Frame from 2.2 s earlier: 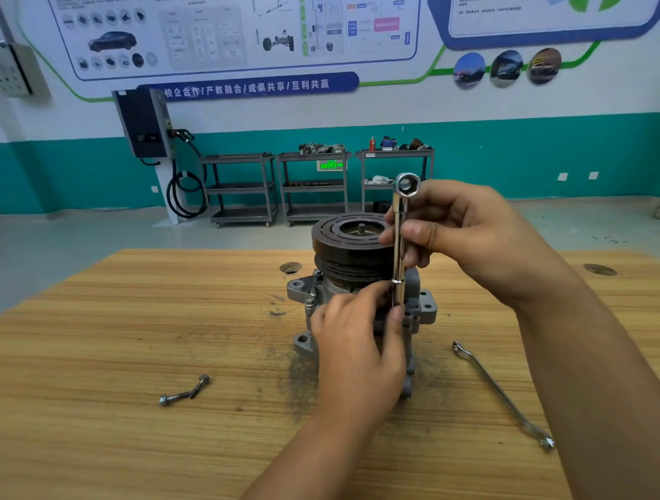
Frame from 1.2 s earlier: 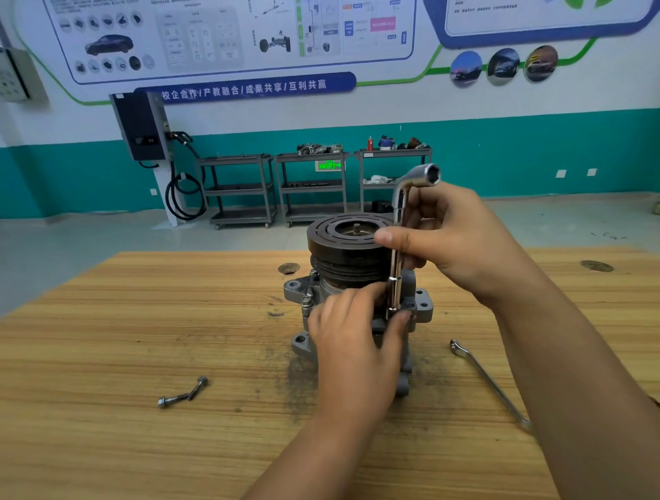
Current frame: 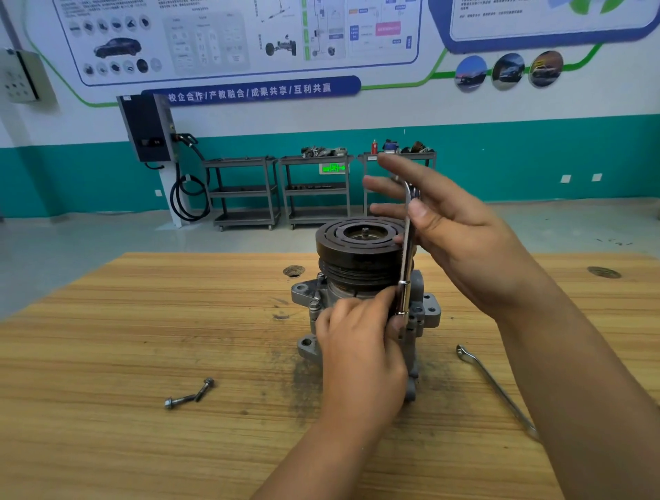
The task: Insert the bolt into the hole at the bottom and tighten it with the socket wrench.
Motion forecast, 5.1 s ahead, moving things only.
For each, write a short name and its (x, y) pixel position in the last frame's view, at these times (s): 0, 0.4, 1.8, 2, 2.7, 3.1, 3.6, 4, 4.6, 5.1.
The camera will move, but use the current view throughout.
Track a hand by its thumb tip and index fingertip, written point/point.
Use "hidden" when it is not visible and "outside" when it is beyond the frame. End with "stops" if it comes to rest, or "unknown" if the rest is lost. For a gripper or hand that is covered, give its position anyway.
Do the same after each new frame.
L-shaped chrome socket wrench: (406, 247) (410, 238) (411, 245) (399, 251) (409, 252) (411, 246) (405, 248) (402, 251) (404, 252) (402, 271)
left hand: (392, 316)/(402, 286) (380, 323)/(402, 287) (402, 327)/(397, 300) (401, 329)/(397, 297) (403, 337)/(396, 295) (341, 297)/(299, 254) (317, 292)/(306, 269) (311, 292)/(304, 274) stops
right hand: (408, 203)/(379, 155) (417, 183)/(385, 151) (407, 192)/(392, 209) (410, 168)/(375, 200) (391, 166)/(362, 185) (419, 181)/(399, 176) (399, 202)/(420, 195) (378, 173)/(438, 198) (440, 152)/(403, 183) (422, 170)/(431, 218)

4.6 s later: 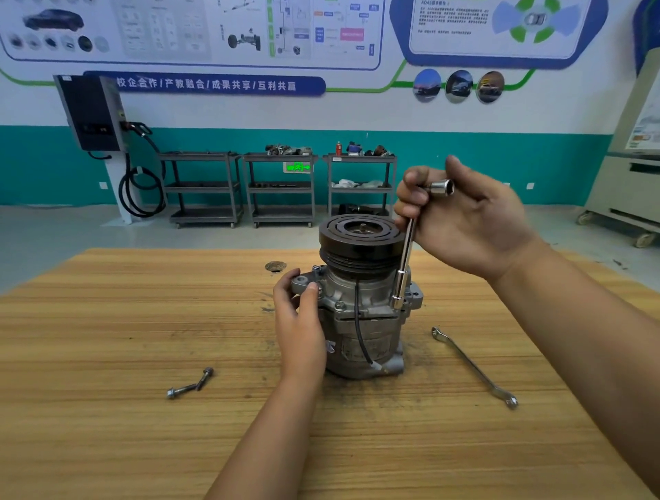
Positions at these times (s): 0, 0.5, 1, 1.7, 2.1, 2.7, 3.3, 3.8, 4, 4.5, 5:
L-shaped chrome socket wrench: (407, 242) (405, 258) (406, 248) (399, 243) (405, 248) (403, 244) (432, 224) (432, 361) (434, 364) (432, 382) (426, 387)
left hand: (310, 284)/(303, 265) (308, 283)/(303, 264) (309, 282)/(304, 266) (311, 283)/(306, 264) (314, 282)/(307, 264) (312, 283)/(305, 267) (314, 284)/(286, 261) (322, 286)/(282, 264) (317, 279)/(287, 263) (299, 293)/(306, 290) (249, 359)/(245, 348)
right hand: (436, 161)/(412, 185) (421, 175)/(432, 214) (434, 162)/(386, 205) (406, 172)/(385, 209) (392, 188)/(380, 205) (367, 180)/(382, 195) (429, 159)/(428, 175) (421, 286)/(428, 312) (420, 286)/(414, 309) (428, 299)/(435, 328) (426, 302)/(439, 335)

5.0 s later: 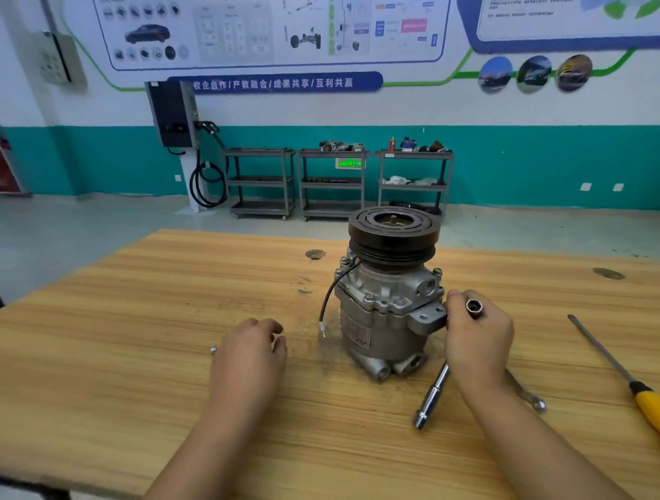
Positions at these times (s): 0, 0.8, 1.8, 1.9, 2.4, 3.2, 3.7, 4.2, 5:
L-shaped chrome socket wrench: (443, 375) (452, 373) (452, 377) (451, 376) (458, 365) (439, 252) (424, 224) (409, 226) (417, 227)
small silver bolt: (213, 350) hidden (326, 286) (349, 281) (398, 282) (401, 295) hidden hidden hidden
left hand: (279, 329)/(277, 320) (254, 330)/(241, 318) (333, 293)/(332, 281) (354, 288)/(352, 276) (398, 293)/(398, 278) (416, 302)/(414, 285) (416, 303)/(402, 264) (412, 308)/(404, 275) (404, 288)/(414, 281)
right hand: (452, 293)/(461, 326) (442, 286)/(444, 315) (440, 294)/(434, 313) (441, 294)/(435, 313) (423, 310)/(421, 315) (444, 215)/(433, 218) (433, 178)/(416, 178) (410, 205)/(391, 204) (408, 215)/(392, 208)

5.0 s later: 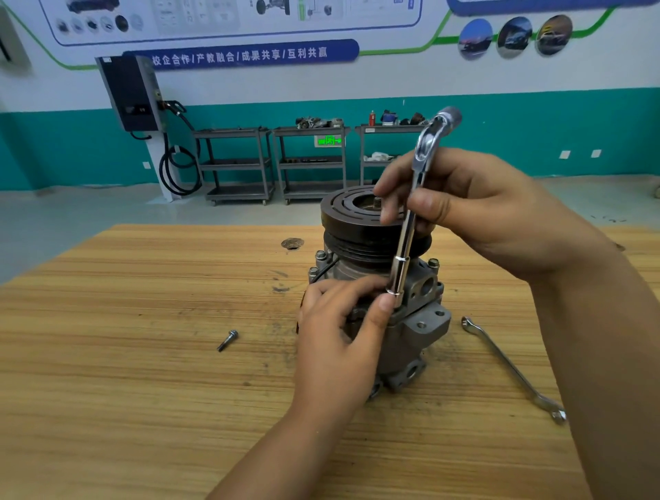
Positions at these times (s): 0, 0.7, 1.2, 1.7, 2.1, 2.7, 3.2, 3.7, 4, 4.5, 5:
right hand: (398, 196)/(375, 188) (396, 207)/(373, 201) (391, 207)/(374, 201) (379, 216)/(384, 194) (385, 215)/(385, 200) (401, 206)/(380, 199) (389, 220)/(385, 202) (381, 225)/(383, 207) (392, 220)/(386, 203) (379, 227)/(388, 203) (399, 210)/(385, 196)

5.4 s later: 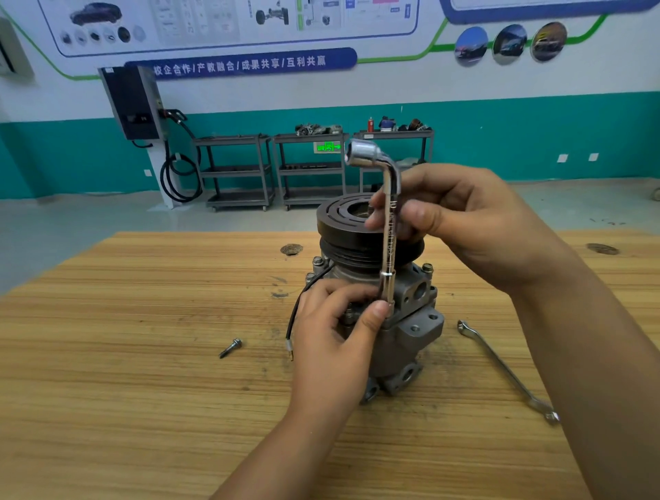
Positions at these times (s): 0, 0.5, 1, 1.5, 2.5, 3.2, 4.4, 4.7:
L-shaped chrome socket wrench: (391, 222) (390, 220) (396, 216) (394, 218) (392, 224) (395, 226) (414, 204) (467, 217)
left hand: (387, 302)/(393, 292) (391, 300)/(394, 290) (395, 305)/(391, 293) (399, 305)/(393, 294) (411, 322)/(391, 296) (408, 326)/(392, 300) (408, 336)/(314, 261) (404, 339)/(312, 256)
right hand: (389, 213)/(375, 202) (383, 222)/(377, 204) (374, 235)/(381, 211) (380, 226)/(379, 213) (395, 184)/(347, 165) (398, 181)/(404, 166) (398, 101)/(479, 158) (456, 123)/(499, 180)

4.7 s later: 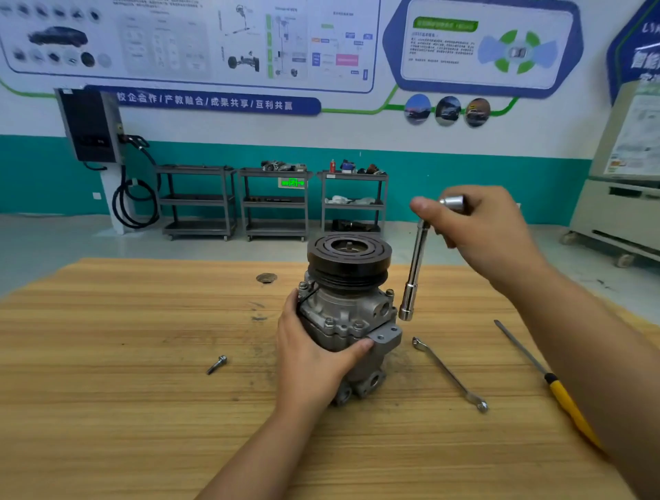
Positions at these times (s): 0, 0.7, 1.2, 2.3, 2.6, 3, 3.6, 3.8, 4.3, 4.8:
L-shaped chrome socket wrench: (418, 254) (419, 309) (400, 331) (392, 336) (392, 334) (402, 262) (379, 238) (378, 239) (372, 243) (368, 243)
metal compressor with black pulley: (348, 315) (343, 305) stops
small silver bolt: (218, 365) (218, 365) hidden (360, 296) (368, 305) (364, 302) (364, 302) hidden hidden hidden
left hand: (375, 345)/(301, 281) (315, 320)/(291, 284) (221, 357)/(217, 351) (359, 300)/(354, 300) (365, 306)/(361, 300) (368, 309)/(355, 288) (371, 308)/(359, 290) (369, 310)/(361, 293) (370, 308)/(361, 286) (363, 294)/(369, 291)
right hand: (410, 196)/(437, 230) (452, 262)/(445, 289) (423, 284)/(419, 319) (402, 293)/(402, 322) (388, 298)/(388, 306) (401, 231)/(400, 229) (379, 198)/(382, 197) (376, 198)/(375, 199) (370, 221)/(361, 215) (354, 233)/(364, 217)

